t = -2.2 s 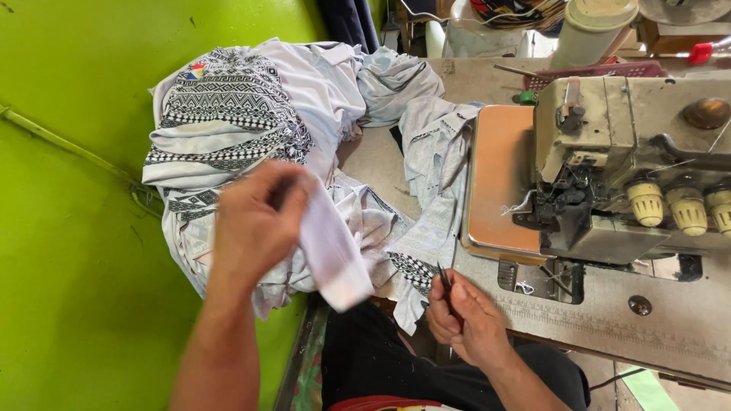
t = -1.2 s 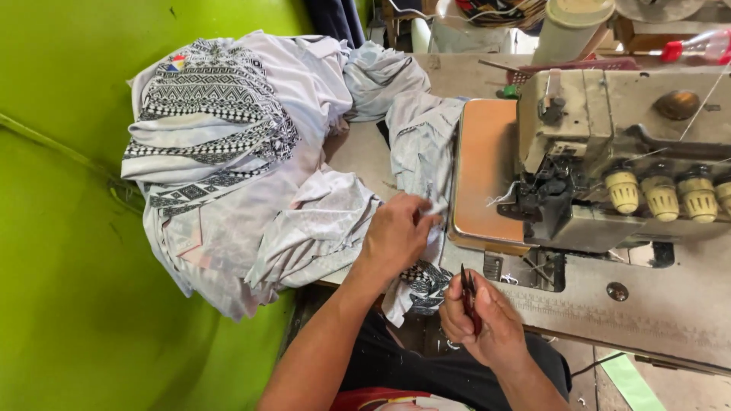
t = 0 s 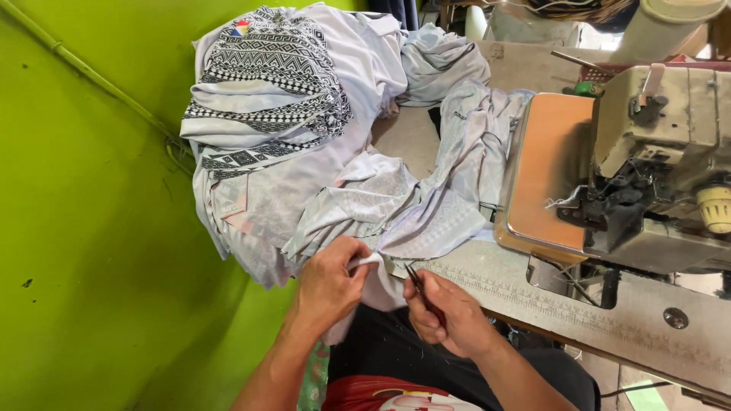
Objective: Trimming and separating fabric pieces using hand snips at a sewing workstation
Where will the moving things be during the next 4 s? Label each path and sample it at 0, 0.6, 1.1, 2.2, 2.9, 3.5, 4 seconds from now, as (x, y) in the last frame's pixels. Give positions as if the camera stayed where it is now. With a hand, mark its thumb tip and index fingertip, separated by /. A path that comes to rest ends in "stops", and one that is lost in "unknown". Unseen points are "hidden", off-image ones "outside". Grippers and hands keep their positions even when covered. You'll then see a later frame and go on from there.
dark hand snips: (420, 289) (391, 284) (386, 288) (412, 290) (443, 291) (474, 283) (419, 284)
pale printed fabric piece: (371, 291) (353, 323) (354, 304) (366, 294) (295, 210) (346, 203) (346, 203)
pale printed fabric piece: (440, 217) (440, 217) (440, 217) (440, 217) (440, 217) (448, 231) (384, 290)
left hand: (367, 264)/(365, 259) (368, 276)/(371, 266) (362, 278)/(366, 286) (381, 271)/(391, 271) (321, 104)/(323, 102) (424, 219)/(416, 219) (394, 273)/(401, 262)
right hand: (425, 278)/(407, 299) (395, 277)/(382, 297) (393, 284)/(380, 302) (418, 282)/(403, 301) (451, 285)/(432, 302) (484, 273)/(457, 287) (430, 278)/(408, 297)

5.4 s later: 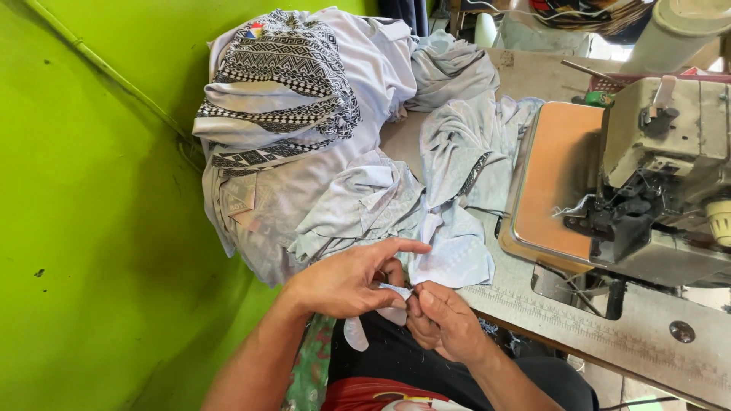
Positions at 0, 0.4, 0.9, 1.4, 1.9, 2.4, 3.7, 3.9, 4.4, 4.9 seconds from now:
dark hand snips: (416, 297) (418, 297) (458, 282) (477, 296) (483, 297) (421, 303) (386, 303) (387, 306) (393, 306) (392, 309)
pale printed fabric piece: (377, 313) (381, 313) (359, 274) (346, 205) stops
pale printed fabric piece: (453, 245) (453, 245) (453, 245) (452, 248) (449, 289) (396, 291) (361, 338) (361, 336) (372, 336) (371, 335)
left hand: (399, 302)/(430, 253) (400, 299)/(431, 244) (365, 233)/(385, 203) (420, 213)/(409, 206) (449, 287)/(436, 277) (376, 286)/(368, 287) (368, 308)/(368, 314) (371, 308)/(371, 316) (375, 307)/(377, 313) (373, 312)/(379, 320)
right hand: (425, 295)/(415, 314) (428, 300)/(417, 314) (466, 278)/(449, 298) (485, 289)/(463, 305) (494, 290)/(463, 300) (427, 292)/(407, 312) (392, 306)/(391, 325) (393, 304)/(393, 326) (399, 305)/(398, 326) (397, 310)/(403, 329)

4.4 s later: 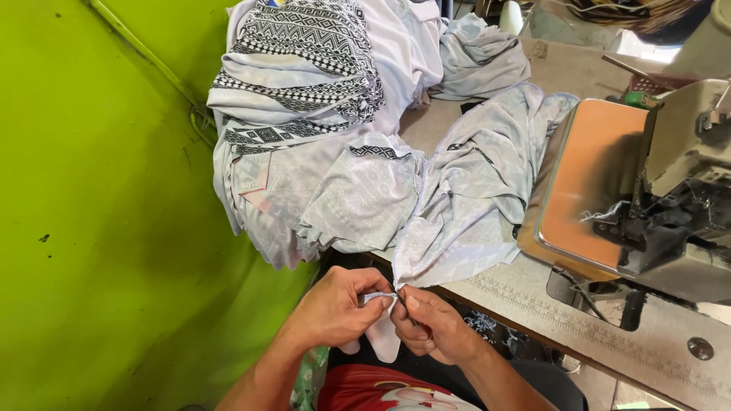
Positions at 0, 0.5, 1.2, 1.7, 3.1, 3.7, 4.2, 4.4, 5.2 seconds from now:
dark hand snips: (402, 299) (400, 302) (421, 313) (465, 284) (397, 299) (389, 306) (387, 309) (385, 310) (419, 296)
pale printed fabric piece: (380, 329) (379, 327) (333, 187) (375, 181) (350, 164) stops
pale printed fabric piece: (451, 242) (451, 242) (451, 242) (451, 242) (371, 312) (362, 317) (364, 334) (362, 328) (336, 311)
left hand: (385, 300)/(386, 306) (383, 304)/(388, 312) (330, 124)/(333, 122) (377, 118)/(392, 105) (376, 296)/(374, 300) (371, 301)/(370, 308) (370, 306)/(369, 314) (371, 307)/(370, 317) (336, 276)/(344, 272)
right hand: (409, 298)/(405, 319) (406, 304)/(410, 323) (428, 319)/(423, 330) (460, 289)/(443, 287) (403, 294)/(393, 316) (394, 301)/(387, 328) (392, 306)/(386, 331) (390, 306)/(385, 332) (424, 290)/(417, 315)

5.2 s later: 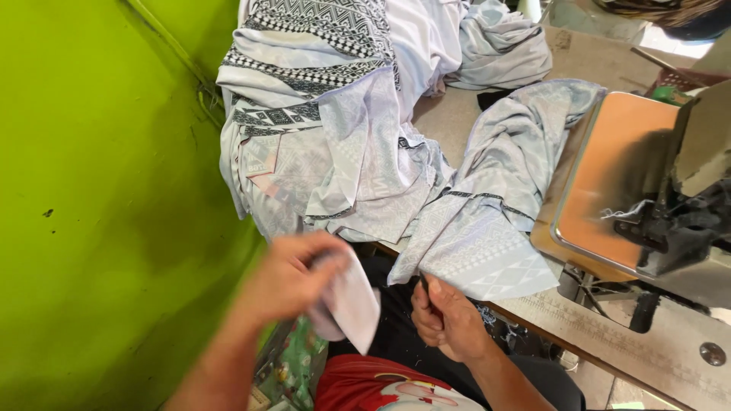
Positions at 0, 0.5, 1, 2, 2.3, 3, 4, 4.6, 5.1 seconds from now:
dark hand snips: (426, 288) (427, 306) (414, 306) (438, 335) (454, 380) (431, 308) (412, 303) (404, 303) (414, 310)
pale printed fabric piece: (346, 299) (360, 175) (375, 171) stops
pale printed fabric piece: (474, 245) (474, 245) (474, 245) (495, 267) (507, 321) (393, 289) (389, 316) (386, 320) (361, 242)
left hand: (345, 263)/(354, 260) (392, 106)/(408, 77) (405, 114)/(416, 106) (450, 254)/(438, 247) (473, 322)/(466, 309) (406, 288)/(406, 292) (391, 294)/(390, 301) (393, 304)/(390, 314) (374, 181)/(383, 180)
right hand: (432, 281)/(423, 307) (433, 306)/(425, 325) (422, 309)/(415, 327) (456, 349)/(439, 363) (471, 375)/(448, 396) (440, 303)/(426, 325) (421, 303)/(410, 324) (409, 305)/(414, 332) (421, 316)/(415, 333)

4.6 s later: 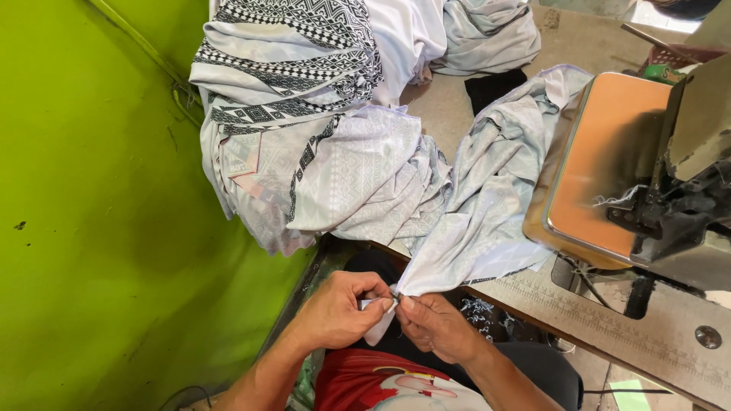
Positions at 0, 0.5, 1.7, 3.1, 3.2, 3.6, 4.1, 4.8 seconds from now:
dark hand snips: (399, 298) (409, 305) (446, 313) (431, 304) (421, 326) (475, 330) (461, 299) (415, 290)
pale printed fabric piece: (378, 320) (344, 244) (362, 169) (362, 169) hidden hidden hidden hidden
pale printed fabric piece: (468, 251) (468, 251) (383, 296) (361, 263) (351, 208) (356, 163) stops
pale printed fabric piece: hidden hidden (477, 241) (477, 241) (477, 241) (486, 238) (430, 279) (367, 316)
left hand: (387, 301)/(385, 310) (361, 176)/(370, 174) (392, 285)/(388, 290) (364, 210)/(372, 216) (359, 139)/(373, 132) (467, 238)/(459, 234) (419, 277)/(410, 262) (394, 287)/(384, 296)
right hand: (404, 300)/(410, 327) (417, 310)/(411, 328) (453, 302)/(437, 328) (439, 308)/(432, 329) (433, 326)/(425, 345) (487, 320)/(464, 339) (473, 289)/(450, 310) (423, 286)/(409, 311)

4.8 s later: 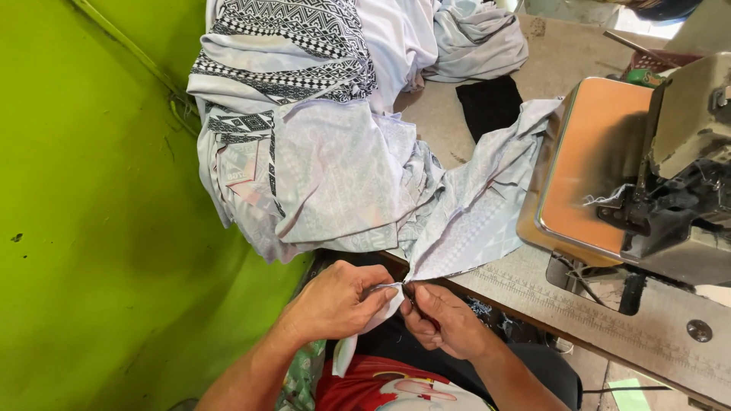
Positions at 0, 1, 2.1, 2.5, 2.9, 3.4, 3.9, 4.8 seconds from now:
dark hand snips: (412, 293) (421, 302) (460, 304) (420, 290) (415, 289) (419, 294) (430, 295) (460, 296)
pale printed fabric piece: (365, 320) (363, 272) (351, 180) (351, 180) (351, 180) (351, 180) (351, 180) hidden
pale printed fabric piece: (466, 228) (466, 228) (429, 293) (372, 304) (386, 313) (377, 320) (365, 223) (360, 177)
pale printed fabric piece: hidden hidden (470, 219) (470, 219) (470, 219) (470, 219) (470, 219) (430, 278)
pale printed fabric piece: hidden hidden hidden (513, 155) (513, 155) (513, 155) (513, 155) (494, 201)
left hand: (391, 291)/(381, 300) (358, 221)/(362, 230) (414, 268)/(417, 274) (399, 275)/(396, 285) (396, 277)/(391, 287) (404, 289)/(401, 296) (371, 158)/(376, 148) (438, 261)/(443, 253)
right hand: (420, 289)/(406, 314) (429, 297)/(422, 322) (466, 294)/(452, 316) (427, 286)/(418, 309) (423, 289)/(414, 311) (426, 291)/(420, 315) (439, 290)/(430, 313) (474, 289)/(450, 310)

